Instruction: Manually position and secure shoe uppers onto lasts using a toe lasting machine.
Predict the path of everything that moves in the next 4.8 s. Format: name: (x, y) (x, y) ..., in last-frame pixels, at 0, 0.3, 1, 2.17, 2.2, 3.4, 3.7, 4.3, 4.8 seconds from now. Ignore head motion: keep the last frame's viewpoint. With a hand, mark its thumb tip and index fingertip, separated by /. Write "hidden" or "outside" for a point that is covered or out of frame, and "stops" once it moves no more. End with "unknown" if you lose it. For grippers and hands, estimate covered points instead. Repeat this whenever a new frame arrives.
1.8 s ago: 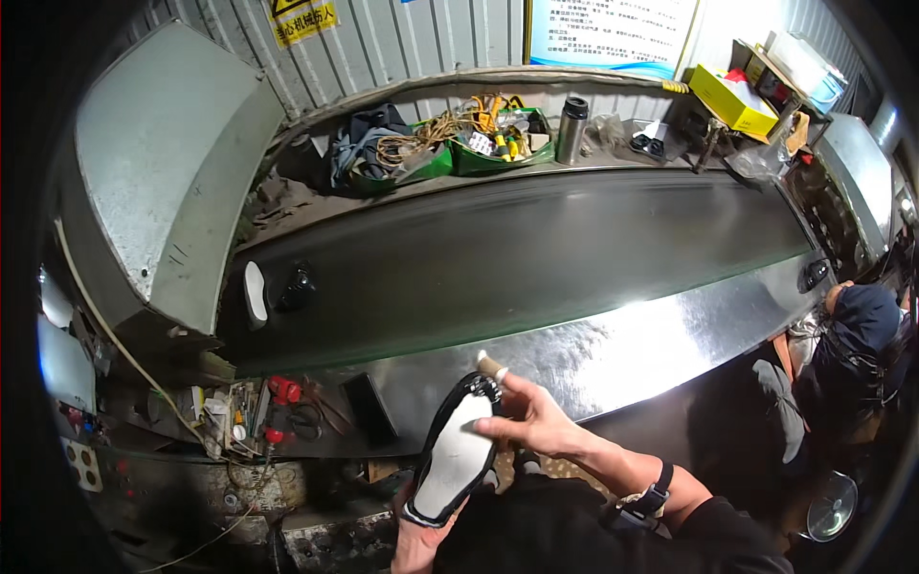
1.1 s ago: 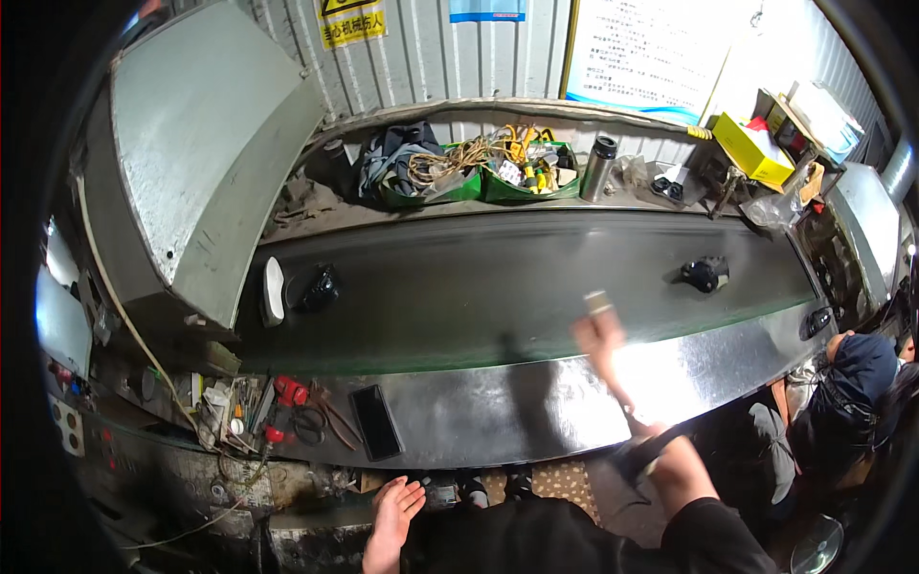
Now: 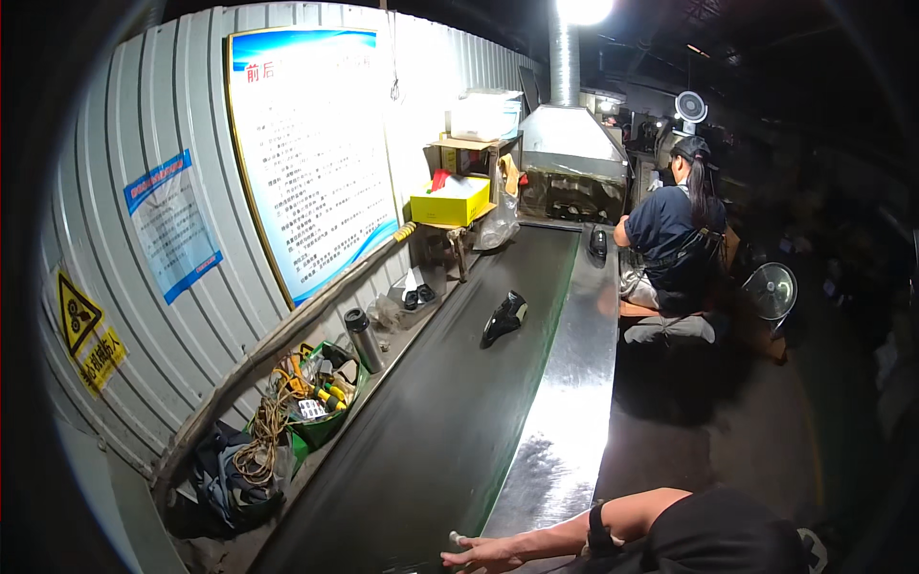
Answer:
black glossy shoe upper: outside (460, 548) (534, 500) (549, 553) (553, 552) outside hidden hidden hidden
left hand: outside outside outside (484, 559)/(482, 564) (489, 560)/(487, 563) unknown
right hand: (446, 557)/(446, 545) (477, 539)/(483, 526) (567, 479)/(556, 488) (601, 559)/(568, 527) (606, 556)/(573, 526) outside unknown

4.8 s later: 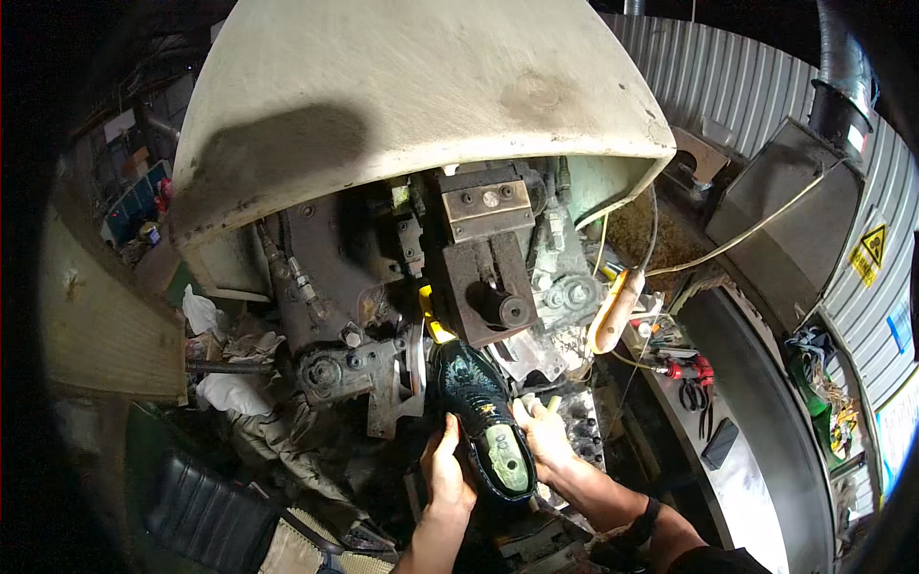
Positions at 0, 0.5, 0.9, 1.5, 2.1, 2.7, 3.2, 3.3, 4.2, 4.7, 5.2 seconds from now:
left hand: (452, 418)/(465, 412) (438, 424)/(451, 434) (444, 432)/(457, 438) (449, 435)/(461, 434) (631, 380)/(629, 363) (729, 398)/(722, 396) (727, 434)/(729, 429) (730, 432)/(731, 427) (767, 359)/(763, 361) (743, 397)/(734, 394) (721, 382)/(710, 383)
right hand: (516, 400)/(511, 404) (511, 405)/(507, 392) (509, 411)/(509, 397) (522, 413)/(509, 408) (570, 563)/(568, 476) (697, 564)/(682, 507) (780, 531)/(756, 495) (780, 536)/(761, 495) (742, 551)/(740, 490) (718, 558)/(716, 502) outside/(684, 515)

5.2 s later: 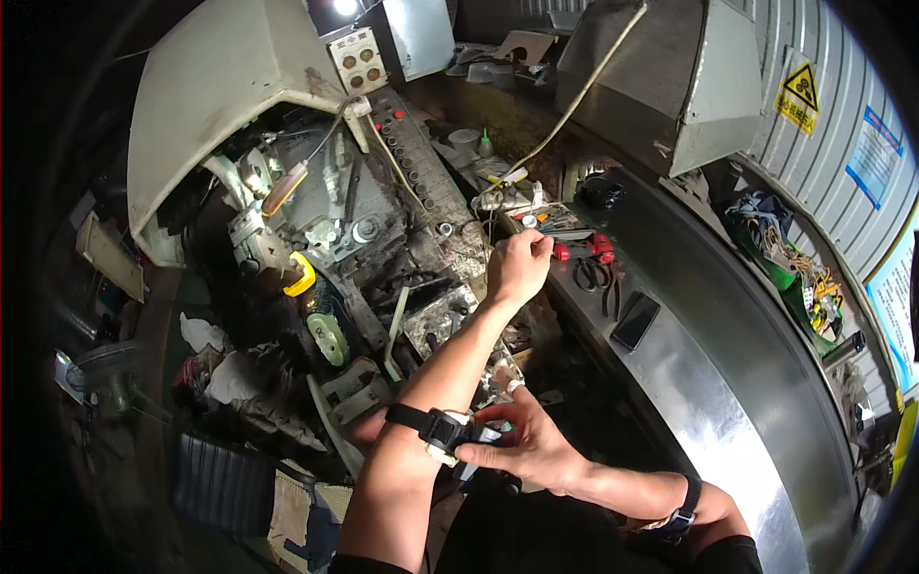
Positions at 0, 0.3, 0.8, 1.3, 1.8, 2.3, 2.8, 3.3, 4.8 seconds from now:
black glossy shoe upper: (320, 311) (320, 311) (325, 304) (469, 337) (641, 413) (817, 473) (867, 464) stops
green shoe last with white insole: (329, 339) (329, 339) (328, 326) (450, 373) (623, 418) (815, 473) (868, 466) stops
left hand: (550, 240)/(543, 245) (504, 240)/(503, 245) (358, 333)/(293, 310) (443, 383)/(433, 340) (533, 396)/(558, 406) (538, 406)/(545, 407) (691, 467)/(689, 442) (666, 475)/(675, 448) (681, 446)/(694, 426)
right hand: (466, 452)/(490, 382) (480, 451)/(493, 375) (631, 388)/(632, 371) (575, 376)/(597, 329) (674, 401)/(682, 371) (807, 461)/(821, 467) (724, 264)/(735, 247) (669, 265)/(673, 249) (592, 329)/(596, 326)

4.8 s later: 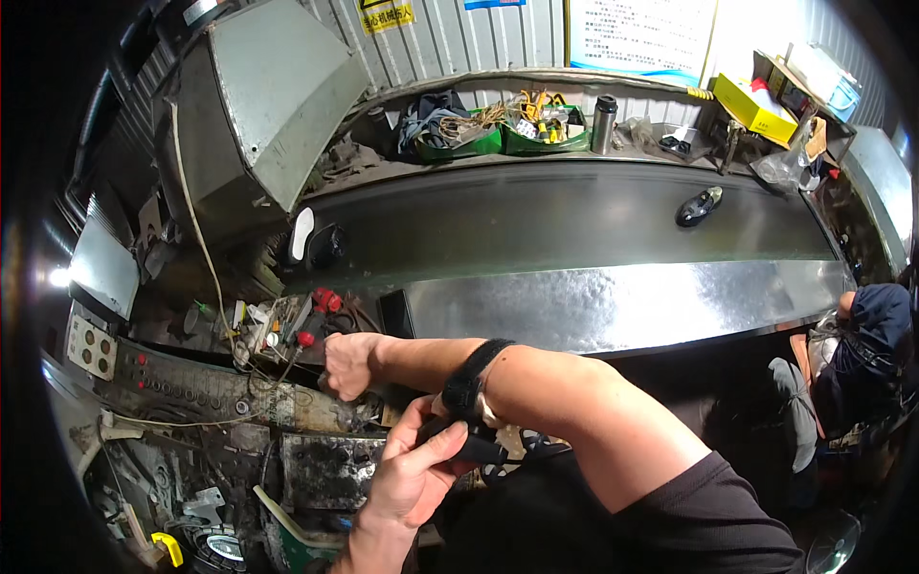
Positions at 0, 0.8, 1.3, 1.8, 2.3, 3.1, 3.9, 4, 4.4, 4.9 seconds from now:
left hand: (457, 428)/(454, 395) (463, 403)/(483, 379) (504, 426)/(530, 402) (534, 434)/(563, 409) (552, 422)/(576, 402) (542, 442)/(571, 418) (495, 393)/(532, 370) (358, 320)/(371, 289) (564, 424)/(565, 400) (584, 428)/(575, 406)
right hand: (349, 384)/(353, 376) (382, 422)/(390, 415) (424, 438)/(434, 433) (478, 455)/(487, 452) (525, 472)/(531, 470) (572, 487)/(574, 488) (447, 406)/(425, 416) (435, 329)/(426, 319) (595, 193)/(588, 188) (623, 193)/(621, 187)

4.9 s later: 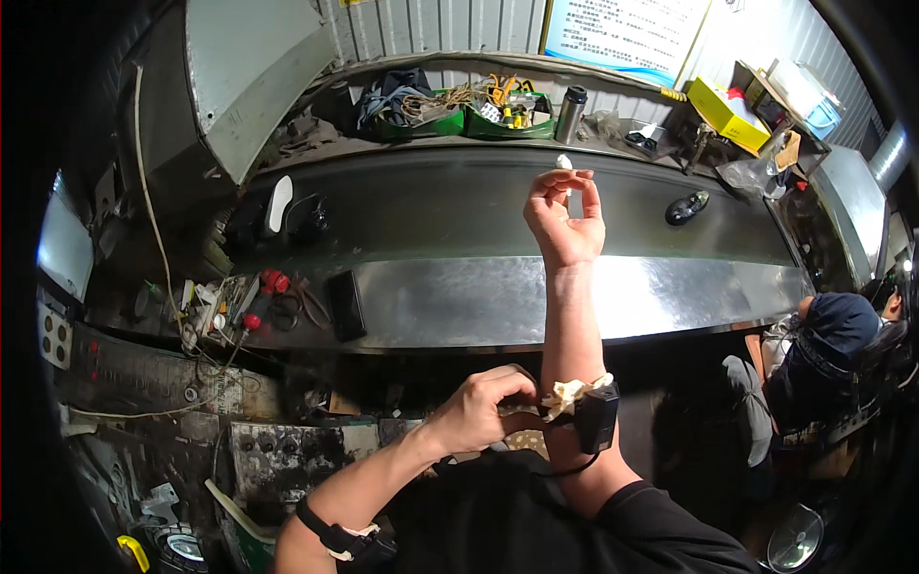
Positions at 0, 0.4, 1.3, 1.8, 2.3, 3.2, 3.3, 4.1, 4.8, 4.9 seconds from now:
left hand: (541, 422)/(533, 399) (542, 427)/(536, 405) (305, 219)/(312, 229) (300, 240)/(299, 252) (289, 263)/(286, 272) (74, 299)/(68, 318) (75, 297)/(69, 318) (67, 320)/(62, 342) unknown
right hand: (592, 182)/(590, 176) (581, 188)/(577, 178) (374, 383)/(368, 365) (297, 477)/(297, 416) (306, 436)/(310, 400) (316, 497)/(285, 431) (309, 492)/(281, 424) (317, 498)/(293, 462) (300, 487)/(288, 444) (294, 488)/(287, 456)

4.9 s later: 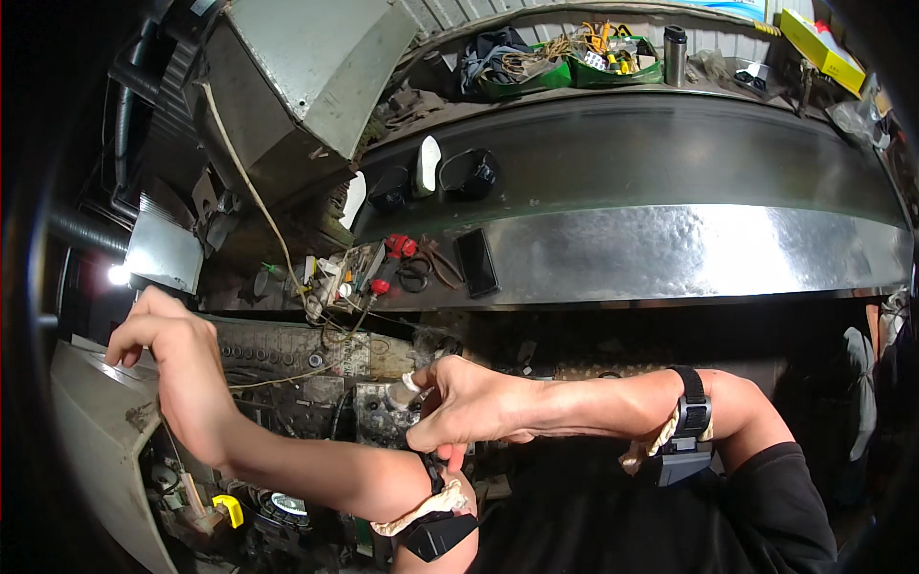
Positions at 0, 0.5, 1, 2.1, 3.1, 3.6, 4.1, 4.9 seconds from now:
black glossy shoe upper: (470, 174) (470, 174) (470, 174) (470, 174) (628, 233) (652, 241) (596, 277) (612, 299)
green shoe last with white insole: (427, 166) (427, 166) (427, 166) (427, 166) (474, 161) (576, 223) (590, 251) (623, 294)
left hand: (165, 324)/(160, 346) (216, 214)/(227, 213) (540, 218)/(534, 230) (535, 203)/(527, 165) (473, 198)/(474, 171) (611, 302)/(626, 295) (568, 226)/(574, 235) (596, 245)/(572, 244)
right hand: (416, 446)/(413, 413) (464, 380)/(448, 364) (524, 297)/(504, 271) (532, 185)/(531, 161) (676, 242)/(652, 246) (695, 249)/(672, 258) (624, 332)/(619, 317) (631, 340)/(637, 287)

